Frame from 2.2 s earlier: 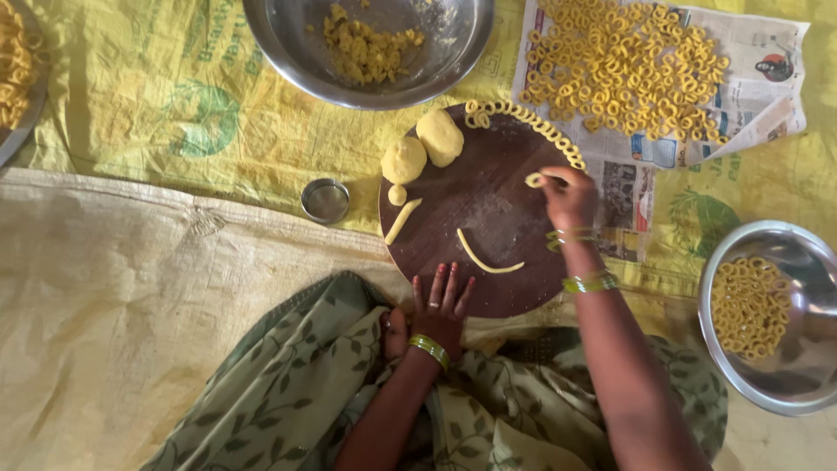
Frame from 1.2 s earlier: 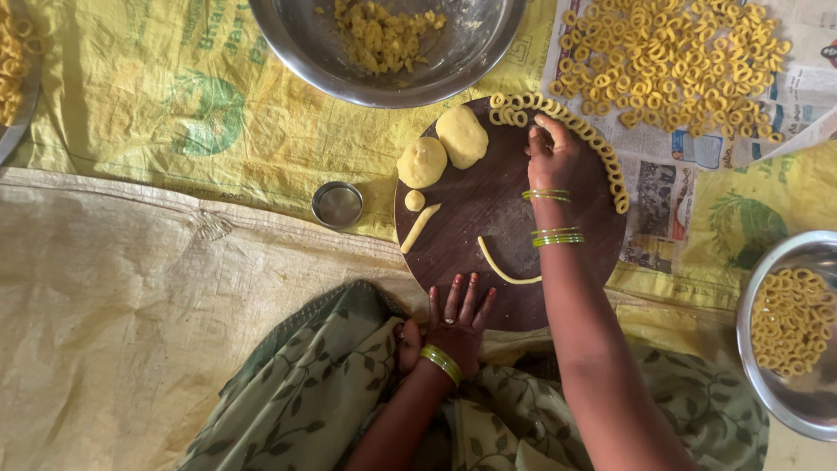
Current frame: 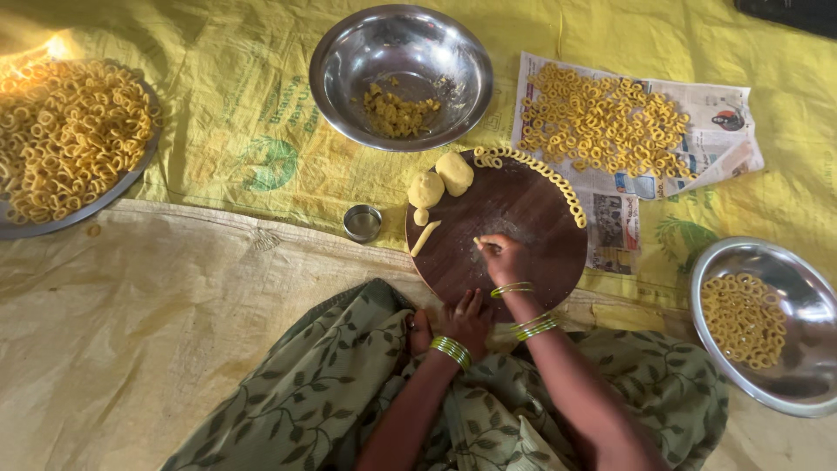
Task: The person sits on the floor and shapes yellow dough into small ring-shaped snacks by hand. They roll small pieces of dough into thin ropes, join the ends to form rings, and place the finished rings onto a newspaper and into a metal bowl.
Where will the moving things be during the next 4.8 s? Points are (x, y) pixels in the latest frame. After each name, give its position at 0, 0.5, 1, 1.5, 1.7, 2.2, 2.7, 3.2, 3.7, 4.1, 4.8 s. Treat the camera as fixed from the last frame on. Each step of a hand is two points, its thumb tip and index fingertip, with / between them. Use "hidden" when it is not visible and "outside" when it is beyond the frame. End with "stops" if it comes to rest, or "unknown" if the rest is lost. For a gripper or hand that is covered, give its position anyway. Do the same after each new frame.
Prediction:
thin yellow dough strand: (480, 245) (480, 273) (472, 274) (473, 271) (476, 270) (478, 270) (478, 270) (458, 286) (464, 302) (478, 284) (478, 278)
left hand: (490, 332)/(488, 308) (454, 266)/(464, 262) (468, 264)/(469, 257) (470, 271)/(468, 252) (473, 273)/(469, 261) (474, 275)/(472, 260) (473, 281)/(473, 264) (443, 280)/(443, 246) (450, 297)/(457, 224) (459, 276)/(423, 227) (462, 276)/(441, 240)
right hand: (478, 244)/(481, 240) (504, 268)/(503, 261) (491, 280)/(489, 269) (489, 283)/(486, 271) (487, 283)/(485, 275) (488, 283)/(484, 275) (486, 284)/(482, 275) (487, 288)/(479, 270) (474, 301)/(465, 289) (498, 278)/(493, 259) (488, 279)/(483, 270)

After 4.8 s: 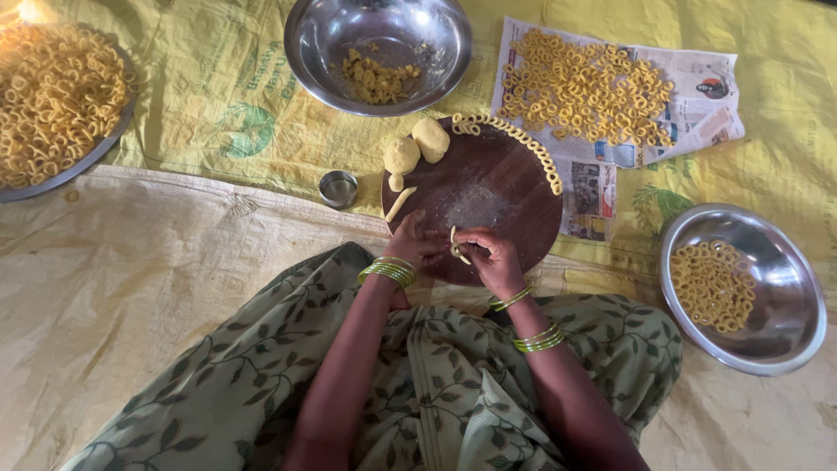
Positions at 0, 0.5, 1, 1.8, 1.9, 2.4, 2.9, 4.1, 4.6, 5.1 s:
thin yellow dough strand: (455, 247) (462, 249) (457, 247) (454, 246) (453, 244) (456, 243) (459, 245) (459, 245) (459, 245) (450, 227)
small yellow dough ring: hidden hidden hidden (456, 239) (454, 238) (453, 232) (478, 164) (479, 122) stops
left hand: (441, 246)/(422, 213) (454, 247)/(440, 208) (461, 247)/(428, 193) (448, 241)/(422, 195) (447, 241)/(419, 194) (446, 239)/(425, 199) (459, 270)/(437, 216) (463, 274)/(437, 217) (442, 262)/(433, 218) (438, 228)/(455, 248)
right hand: (463, 247)/(457, 237) (472, 254)/(464, 242) (468, 246)/(457, 223) (459, 245)/(456, 234) (458, 244)/(456, 233) (461, 239)/(456, 228) (483, 169)/(487, 160) (470, 163)/(472, 148) (455, 226)/(446, 225) (454, 224)/(453, 218)

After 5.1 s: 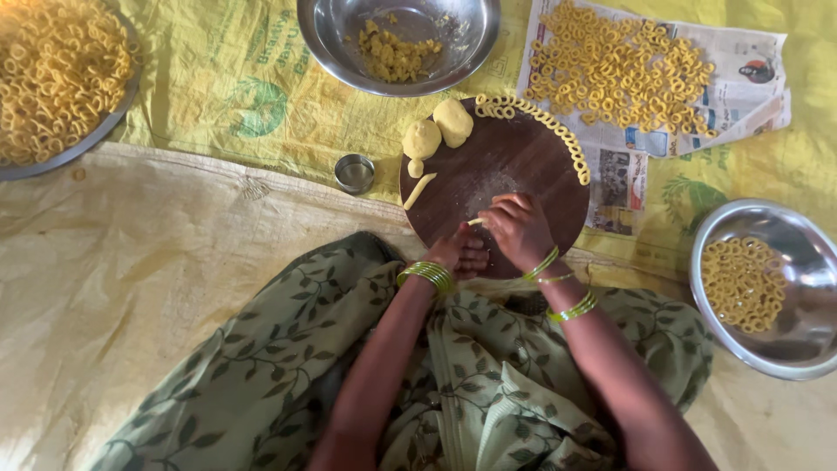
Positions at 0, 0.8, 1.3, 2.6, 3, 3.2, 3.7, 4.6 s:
thin yellow dough strand: (479, 222) (492, 222) (490, 232) (491, 224) (491, 225) (491, 225) (480, 240) (459, 236)
left hand: (465, 222)/(480, 242) (482, 219)/(486, 213) (482, 216)/(477, 208) (484, 222)/(475, 187) (487, 229)/(475, 186) (488, 229)/(473, 186) (474, 241)/(458, 185) (456, 232)/(431, 201)
right hand: (485, 222)/(485, 216) (514, 225)/(510, 216) (504, 231)/(508, 217) (500, 228)/(498, 220) (499, 228)/(501, 217) (498, 230)/(499, 218) (501, 235)/(494, 213) (511, 223)/(505, 213)

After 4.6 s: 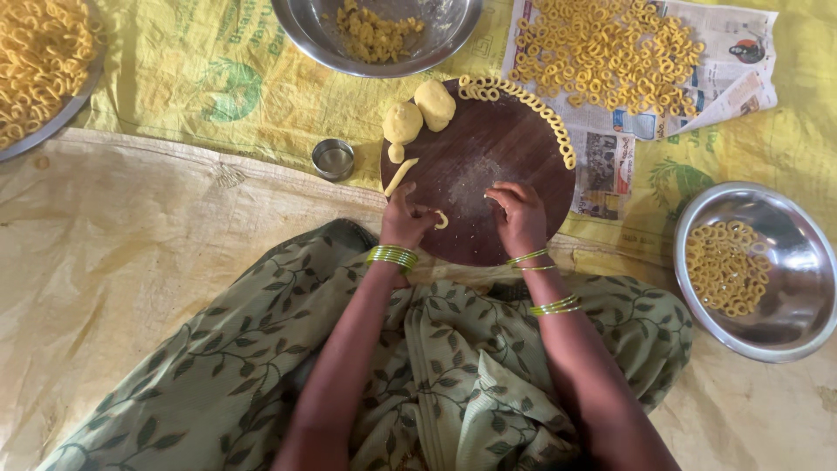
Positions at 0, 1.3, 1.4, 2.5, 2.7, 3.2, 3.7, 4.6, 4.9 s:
thin yellow dough strand: (441, 220) (458, 225) (457, 224) (504, 96) (510, 89) (501, 87) (505, 100) stops
tiny dough scrap: (487, 195) (491, 190) (491, 190) (491, 190) (491, 190) (491, 190) (491, 190) (532, 192) (512, 206)
left hand: (437, 216)/(412, 184) (447, 222)/(436, 189) (448, 223)/(434, 188) (498, 87)/(503, 77) (505, 79)/(502, 67) (489, 78)/(485, 62) (491, 74)/(494, 64) (438, 182)/(432, 175) (408, 164)/(397, 156)
right hand: (494, 205)/(487, 195) (479, 218)/(476, 205) (479, 221)/(476, 206) (465, 220)/(471, 208) (463, 218)/(465, 203) (461, 213)/(465, 203) (464, 217)/(468, 203) (535, 185)/(535, 175) (513, 203)/(513, 188)

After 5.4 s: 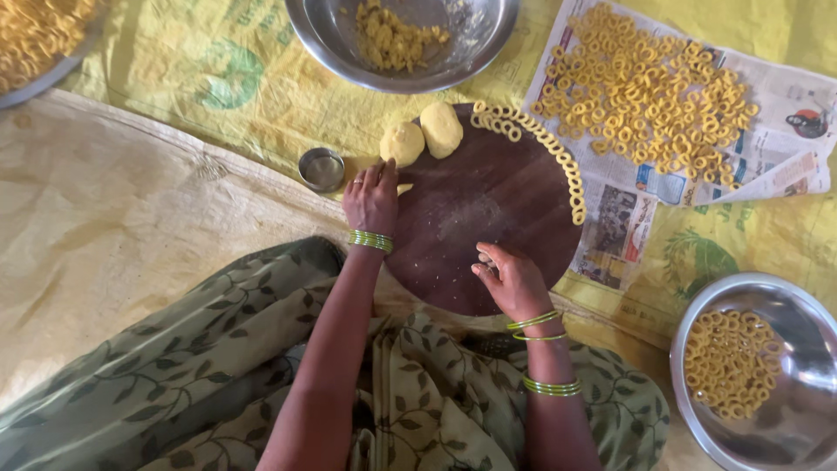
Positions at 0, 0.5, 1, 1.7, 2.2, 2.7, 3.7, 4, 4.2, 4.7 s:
short thick dough roll: (403, 188) (403, 188) (403, 188) (399, 201) (472, 236) (472, 246) (459, 238) (473, 240) stops
left hand: (396, 175)/(392, 161) (396, 179)/(385, 160) (399, 186)/(381, 151) (380, 218)/(377, 213) (461, 238)/(461, 228) (480, 248)/(470, 236) (513, 259)/(494, 239) (510, 255)/(500, 234) (514, 258)/(509, 239) (506, 254)/(508, 238)
right hand: (474, 268)/(479, 244) (469, 267)/(476, 243) (467, 272)/(472, 249) (463, 277)/(472, 249) (523, 272)/(538, 244) (505, 275)/(514, 252) (558, 238)/(546, 227) (659, 270)/(582, 199) (678, 282)/(596, 204) (635, 288)/(562, 203)

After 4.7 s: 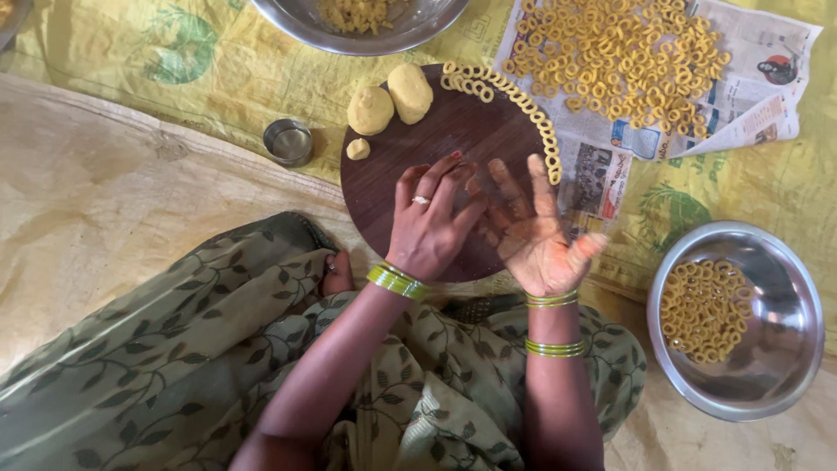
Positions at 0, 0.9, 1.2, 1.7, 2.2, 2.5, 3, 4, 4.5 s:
small steel cup: (288, 141) (288, 141) (291, 139) (363, 163) (428, 207) (438, 219) (446, 210) (304, 119) (291, 124)
left hand: (476, 216)/(478, 200) (325, 158)/(255, 113) (323, 158)/(257, 113) (395, 187)/(328, 117) (433, 238)/(425, 167) (434, 233)/(432, 178) (445, 226)/(444, 155) (333, 140)/(277, 95) (401, 134)/(334, 72)
right hand: (604, 240)/(531, 160) (499, 194)/(501, 177) (495, 200)/(498, 182) (474, 210)/(492, 176) (451, 233)/(449, 221) (406, 263)/(434, 231) (516, 196)/(474, 197) (612, 208)/(585, 206) (608, 208)/(565, 168)

